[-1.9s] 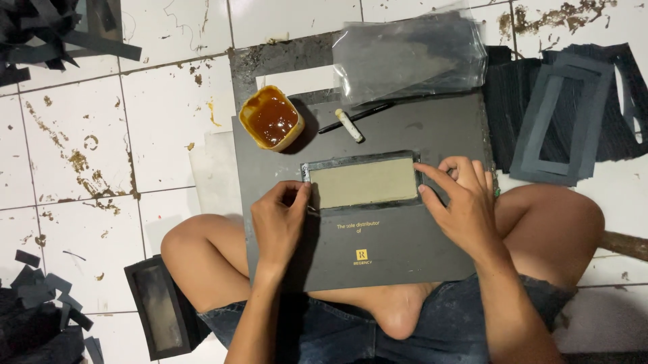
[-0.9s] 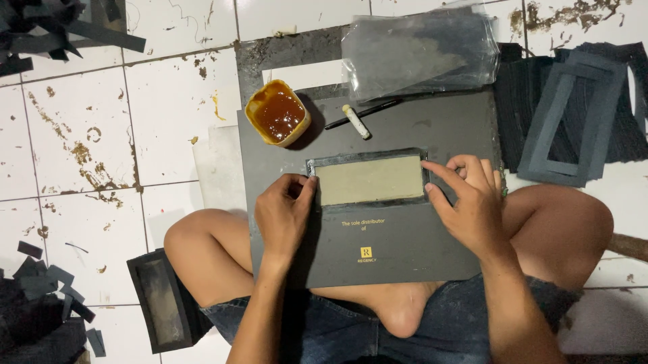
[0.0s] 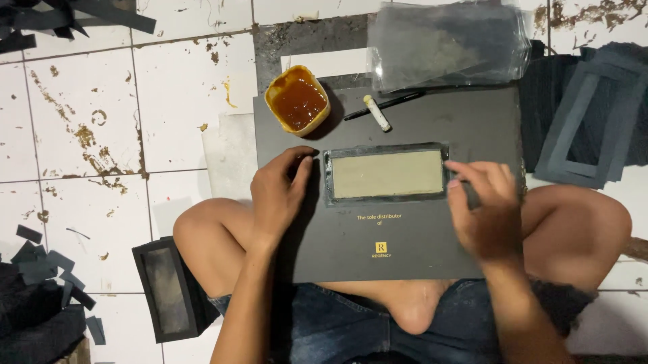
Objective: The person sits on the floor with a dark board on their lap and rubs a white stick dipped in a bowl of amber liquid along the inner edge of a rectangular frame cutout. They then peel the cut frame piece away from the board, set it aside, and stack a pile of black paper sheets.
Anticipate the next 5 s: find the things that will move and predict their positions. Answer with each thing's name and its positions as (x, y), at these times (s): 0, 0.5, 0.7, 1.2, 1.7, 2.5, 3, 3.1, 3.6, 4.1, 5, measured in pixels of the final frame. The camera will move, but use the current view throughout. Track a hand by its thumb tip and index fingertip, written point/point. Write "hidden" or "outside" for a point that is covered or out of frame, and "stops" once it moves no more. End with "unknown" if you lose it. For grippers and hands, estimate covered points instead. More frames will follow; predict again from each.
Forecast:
left hand: (308, 161)/(313, 153) (323, 157)/(312, 162) (321, 155)/(311, 161) (329, 196)/(316, 186) (334, 202)/(320, 193) (337, 200)/(326, 187) (326, 181)/(335, 159) (328, 181)/(337, 162) (328, 177)/(336, 160) (327, 176)/(336, 160) (321, 178)/(321, 153)
right hand: (454, 182)/(444, 167) (343, 182)/(327, 171) (344, 208)/(327, 197) (363, 222)/(342, 204) (409, 217)/(386, 201) (471, 215)/(447, 197) (378, 187)/(364, 163) (358, 178)/(345, 155) (436, 176)/(422, 151) (466, 174)/(458, 147) (474, 206)/(458, 175)

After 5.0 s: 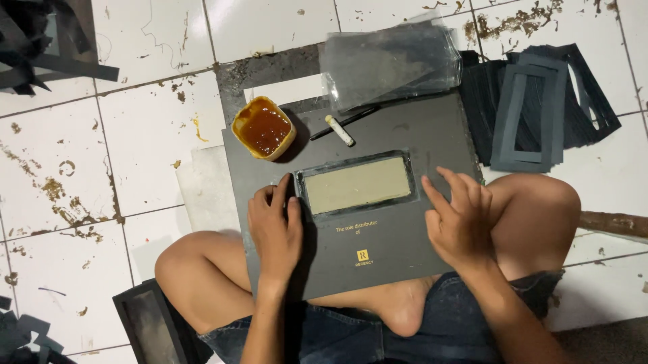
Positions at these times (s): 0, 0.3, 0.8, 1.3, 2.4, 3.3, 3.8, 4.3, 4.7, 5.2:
black paper frame with clear film window: (356, 184) (356, 184) (356, 184) (356, 184) (358, 186) (371, 237) (352, 240) stops
left hand: (296, 200)/(292, 177) (299, 210)/(289, 185) (295, 208)/(289, 190) (285, 197)/(283, 186) (305, 194)/(308, 192) (314, 275)/(327, 264) (298, 267)/(296, 239) (344, 237)/(345, 212) (361, 234)/(360, 211) (372, 245)/(360, 211)
right hand: (439, 206)/(419, 180) (440, 219)/(420, 213) (414, 205)/(409, 171) (409, 193)/(403, 159) (412, 188)/(415, 161) (436, 228)/(424, 194) (412, 230)/(398, 209) (398, 222)/(379, 197) (397, 219)/(383, 197) (392, 221)/(381, 201)

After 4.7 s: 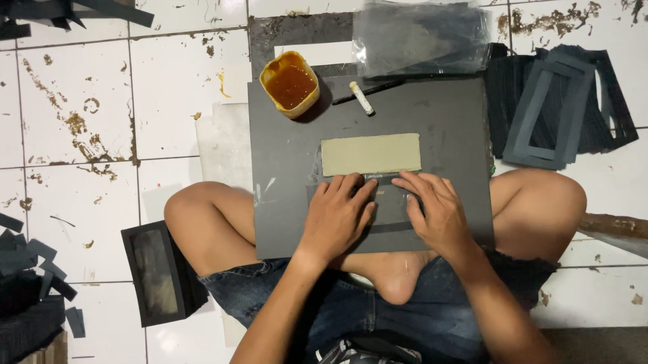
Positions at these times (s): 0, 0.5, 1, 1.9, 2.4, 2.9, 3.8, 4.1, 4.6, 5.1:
left hand: (373, 203)/(375, 181) (382, 218)/(374, 181) (384, 219)/(380, 180) (383, 219)/(389, 179) (345, 218)/(335, 182) (328, 232)/(318, 187) (373, 238)/(359, 189) (371, 230)/(358, 186) (371, 226)/(358, 186) (372, 231)/(357, 186)
right hand: (410, 194)/(400, 169) (404, 197)/(397, 174) (404, 196)/(396, 170) (407, 196)/(411, 165) (421, 198)/(423, 166) (419, 208)/(417, 175) (386, 229)/(388, 184) (385, 228)/(386, 183) (385, 224)/(385, 182) (382, 232)/(384, 183)

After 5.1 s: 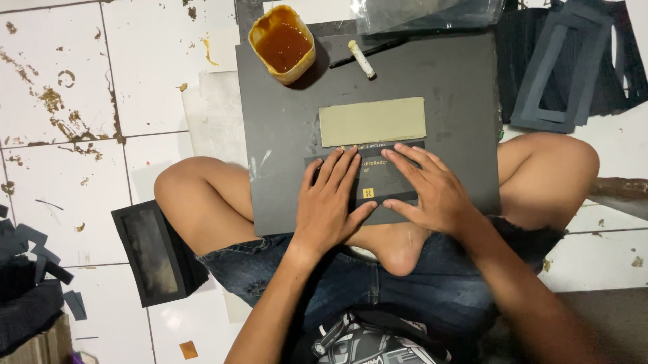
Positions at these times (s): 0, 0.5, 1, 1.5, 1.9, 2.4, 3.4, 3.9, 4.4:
left hand: (375, 203)/(358, 155) (375, 200)/(358, 154) (378, 203)/(381, 186) (380, 200)/(379, 189) (379, 197)/(379, 187) (382, 196)/(380, 186) (381, 197)/(382, 189) (380, 195)/(382, 188) (380, 191)/(381, 189)
right hand: (386, 203)/(388, 151) (386, 200)/(387, 151) (386, 206)/(382, 179) (387, 200)/(386, 188) (389, 201)/(386, 188) (391, 199)/(385, 188) (393, 193)/(387, 187) (393, 191)/(386, 187) (388, 191)/(384, 186)

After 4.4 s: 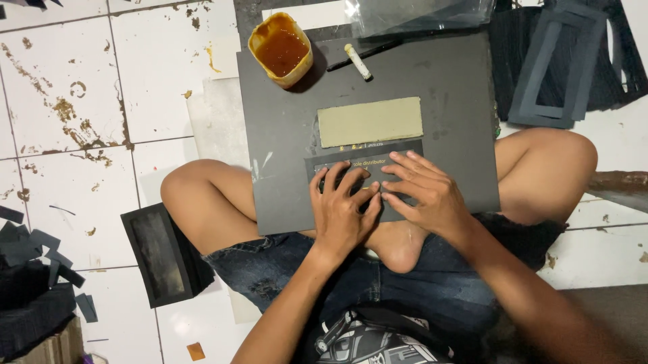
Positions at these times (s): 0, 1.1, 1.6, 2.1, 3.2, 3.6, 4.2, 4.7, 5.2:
left hand: (378, 190)/(379, 189) (330, 205)/(311, 166) (319, 207)/(306, 168) (327, 207)/(311, 168) (310, 180)/(314, 161) (308, 178)/(312, 159) (395, 181)/(412, 153) (363, 168)/(376, 139) (321, 207)/(309, 167)
right hand: (386, 191)/(382, 185) (390, 221)/(378, 200) (415, 219)/(406, 197) (377, 229)/(366, 201) (326, 187)/(323, 161) (410, 168)/(408, 149) (423, 172)/(419, 159) (433, 216)/(431, 197) (388, 224)/(383, 201)

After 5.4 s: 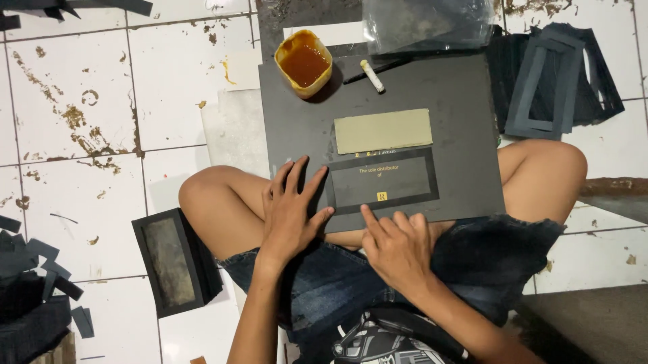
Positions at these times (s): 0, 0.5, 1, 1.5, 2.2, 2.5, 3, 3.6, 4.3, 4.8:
black paper frame with clear film window: (381, 182) (381, 182) (381, 182) (381, 182) (436, 189) (498, 193) (340, 184) (353, 208) (188, 243) (153, 260)
left hand: (332, 208)/(325, 168) (312, 195)/(322, 163) (312, 196)/(325, 164) (332, 184)/(325, 160) (424, 196)/(423, 181) (446, 208)/(443, 197) (271, 188)/(259, 180) (290, 252)/(295, 245) (135, 309)/(114, 294) (138, 326)/(130, 318)
right hand: (368, 227)/(361, 211) (341, 224)/(330, 208) (334, 187)/(326, 175) (375, 248)/(359, 238) (458, 217)/(443, 213) (491, 191)/(470, 161) (406, 171)/(407, 126) (414, 198)/(416, 191) (224, 201)/(200, 172) (132, 209)/(120, 205)

